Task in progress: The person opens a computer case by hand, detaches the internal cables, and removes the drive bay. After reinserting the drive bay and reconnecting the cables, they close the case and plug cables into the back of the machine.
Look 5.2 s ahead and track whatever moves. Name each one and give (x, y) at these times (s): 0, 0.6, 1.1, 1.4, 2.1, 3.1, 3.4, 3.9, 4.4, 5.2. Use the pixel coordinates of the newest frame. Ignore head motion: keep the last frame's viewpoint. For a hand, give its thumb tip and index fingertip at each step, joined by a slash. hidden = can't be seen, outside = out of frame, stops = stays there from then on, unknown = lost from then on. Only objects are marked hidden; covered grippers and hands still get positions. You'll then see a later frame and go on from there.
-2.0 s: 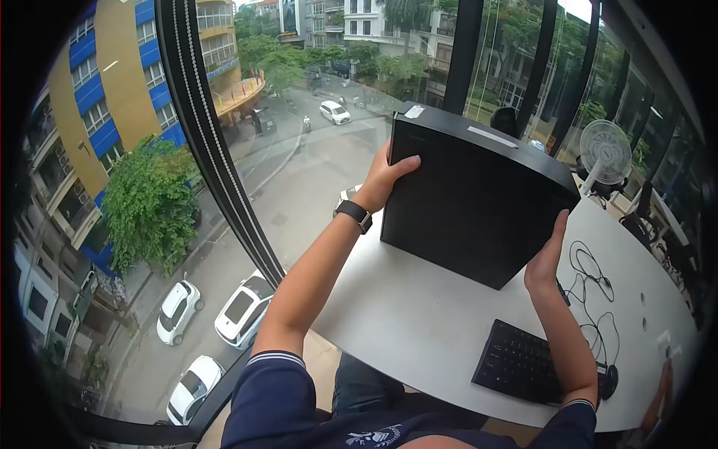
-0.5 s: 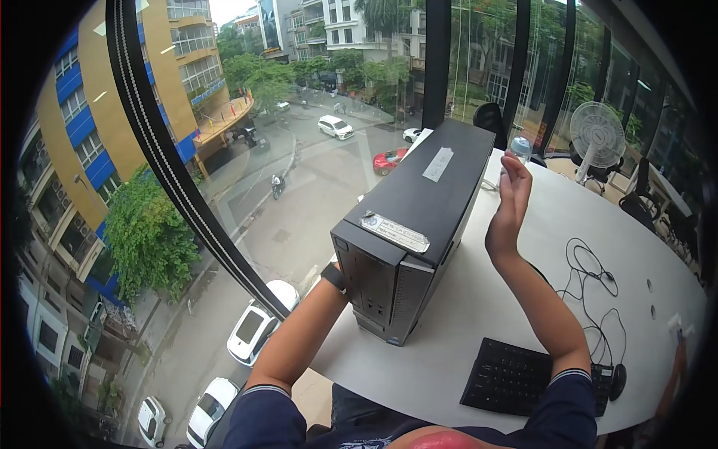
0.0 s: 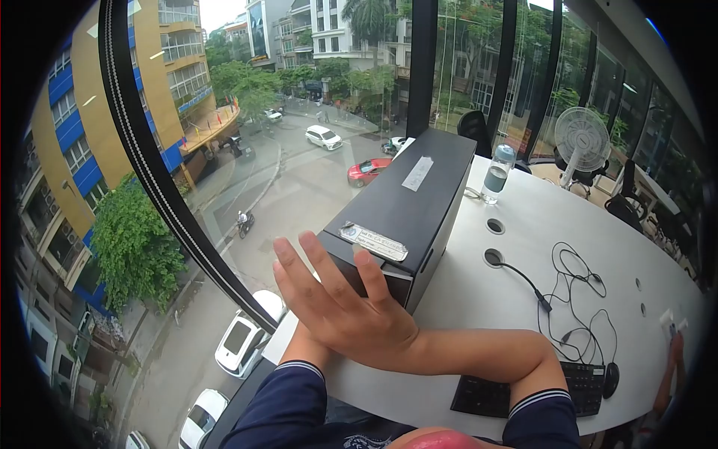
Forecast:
black computer case: (406, 219) (398, 218) (416, 211) (413, 210) (403, 204) (398, 203) (401, 205) (409, 207) (416, 201) (416, 205)
computer side panel: hidden (388, 243) (423, 221) (422, 221) (386, 300) (379, 332) (379, 329) (382, 325) (381, 331) (381, 331)
orange SATA cable: hidden hidden hidden hidden (373, 218) (373, 218) (373, 218) (373, 218) (367, 234) (356, 262)
left hand: (414, 209)/(418, 214) (351, 141)/(371, 152) (367, 167)/(351, 174) (410, 190)/(342, 162) (346, 273)/(285, 247) (332, 342)/(344, 326) (327, 351)/(346, 326) (342, 375)/(342, 331) (397, 243)/(385, 231) (367, 244)/(371, 231)
right hand: (306, 297)/(296, 266) (426, 251)/(417, 192) (508, 222)/(522, 182) (510, 218)/(523, 178) (516, 207)/(523, 181) stops

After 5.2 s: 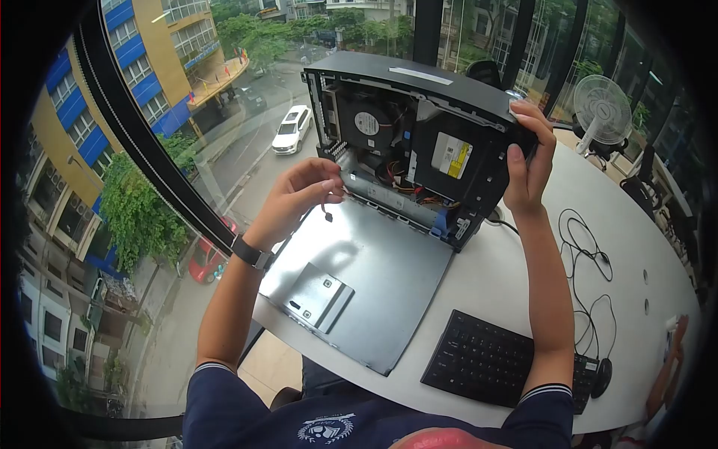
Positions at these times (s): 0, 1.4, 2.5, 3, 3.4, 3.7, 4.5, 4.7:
orange SATA cable: (326, 205) (371, 224) stops
black optical drive with yellow label: (452, 157) hidden hidden hidden hidden (393, 270) (410, 273) (410, 273)

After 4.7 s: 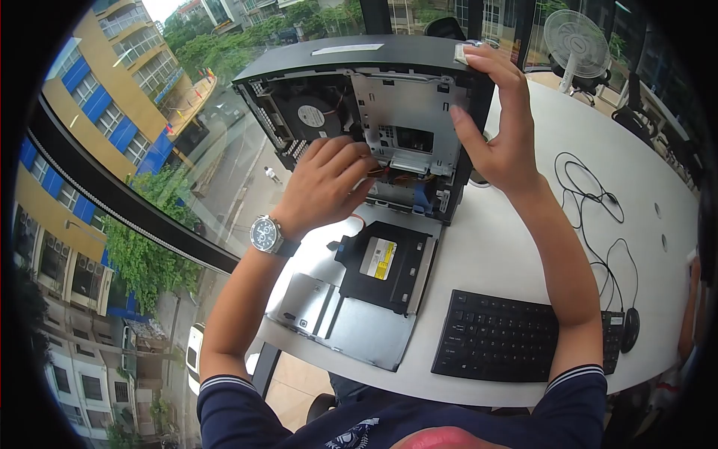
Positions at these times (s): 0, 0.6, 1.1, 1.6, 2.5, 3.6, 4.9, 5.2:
silver metal drive bay: (411, 121) (401, 163) (392, 263) (393, 261) (407, 269) stops
left hand: (368, 179)/(374, 164) (385, 219)/(383, 213) (377, 299)/(362, 298) (378, 299)/(366, 296) (372, 64)/(380, 40) (427, 168)/(402, 151) (419, 113)/(406, 96) (406, 103)/(389, 88)
right hand: (459, 109)/(470, 62) (461, 109)/(469, 61) (472, 98)/(463, 57) (467, 99)/(464, 60) (465, 106)/(472, 64) (465, 121)/(486, 84) (470, 118)/(493, 82) (472, 118)/(492, 83)

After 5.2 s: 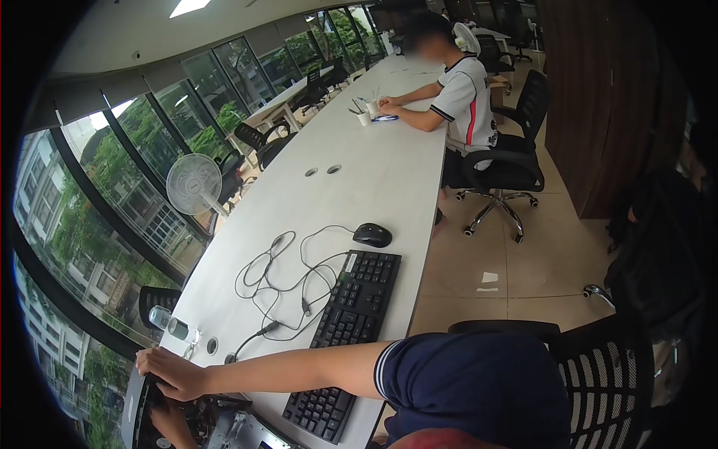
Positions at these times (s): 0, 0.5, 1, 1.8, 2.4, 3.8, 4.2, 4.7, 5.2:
left hand: (168, 395)/(159, 396) (224, 447)/(218, 444) (236, 447)/(229, 447) (191, 447)/(174, 437) (113, 399)/(104, 385) (120, 401)/(118, 395) (119, 394)/(123, 395) (119, 396)/(119, 391) (123, 397)/(128, 402)
right hand: (165, 385)/(147, 376) (165, 385)/(147, 377) (166, 385)/(147, 376) (162, 389)/(148, 376) (237, 356)/(236, 357) (279, 337)/(279, 335) (278, 336)/(277, 336) (271, 341)/(273, 338) (247, 438)/(233, 434)

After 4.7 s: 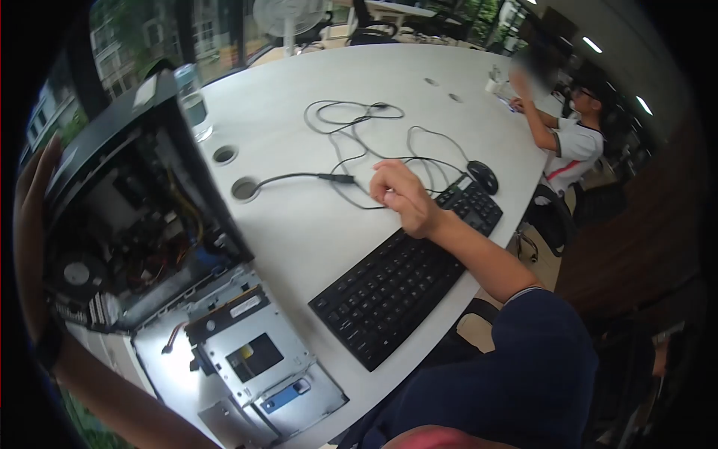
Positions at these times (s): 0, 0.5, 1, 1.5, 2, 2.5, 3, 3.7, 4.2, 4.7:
black computer case: (135, 213) (135, 213) (121, 231) (125, 228) (119, 244) (116, 244) (112, 249) (126, 228) (127, 233) (127, 246)
RAM stick: (228, 314) (228, 314) (231, 360) (160, 169) hidden hidden hidden hidden hidden hidden
left hand: (52, 146)/(58, 142) (57, 147)/(59, 167) (46, 155)/(52, 178) (46, 155)/(49, 177) (34, 165)/(42, 194) (36, 166)/(45, 197) (37, 162)/(48, 188) (64, 142)/(65, 147) (83, 159)/(95, 158) (71, 165)/(83, 158)
right hand: (388, 199)/(387, 197) (260, 328)/(237, 313) (240, 357)/(225, 350) (152, 191)/(166, 184) (127, 187)/(140, 180) (130, 187)/(141, 181) (127, 181)/(138, 177) (126, 181)/(136, 177) (129, 177)/(138, 169) (148, 195)/(148, 177)

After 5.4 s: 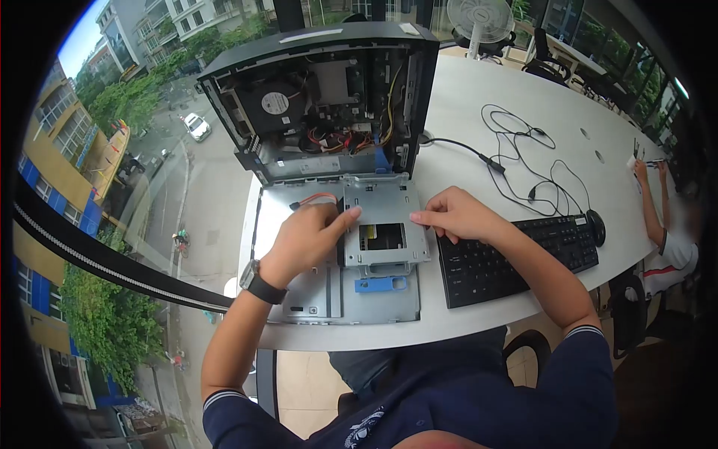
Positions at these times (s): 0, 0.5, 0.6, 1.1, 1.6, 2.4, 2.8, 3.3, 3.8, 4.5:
black computer case: (325, 103) (325, 103) (325, 103) (325, 103) (326, 95) (338, 97) (341, 92) (345, 85) (343, 86) (348, 82)
black optical drive with yellow label: (370, 235) (370, 235) (370, 235) (370, 235) (370, 235) (378, 230) (368, 151) (367, 94) (364, 98) (377, 95)
silver metal drive bay: (384, 222) (369, 123) (369, 113) (372, 103) (369, 88) (372, 83) (378, 75) hidden hidden hidden
left hand: (355, 208)/(329, 231) (345, 133)/(323, 138) (342, 121)/(321, 126) (341, 104)/(325, 111) (348, 99)/(323, 108) (381, 280)/(395, 198) (383, 205)/(393, 118) (376, 127)/(403, 78) (381, 134)/(399, 77) (413, 126)/(422, 77)
right hand: (412, 218)/(431, 231) (405, 128)/(423, 149) (405, 113)/(418, 134) (406, 101)/(415, 116) (387, 105)/(401, 64) (391, 97)/(401, 71) unknown

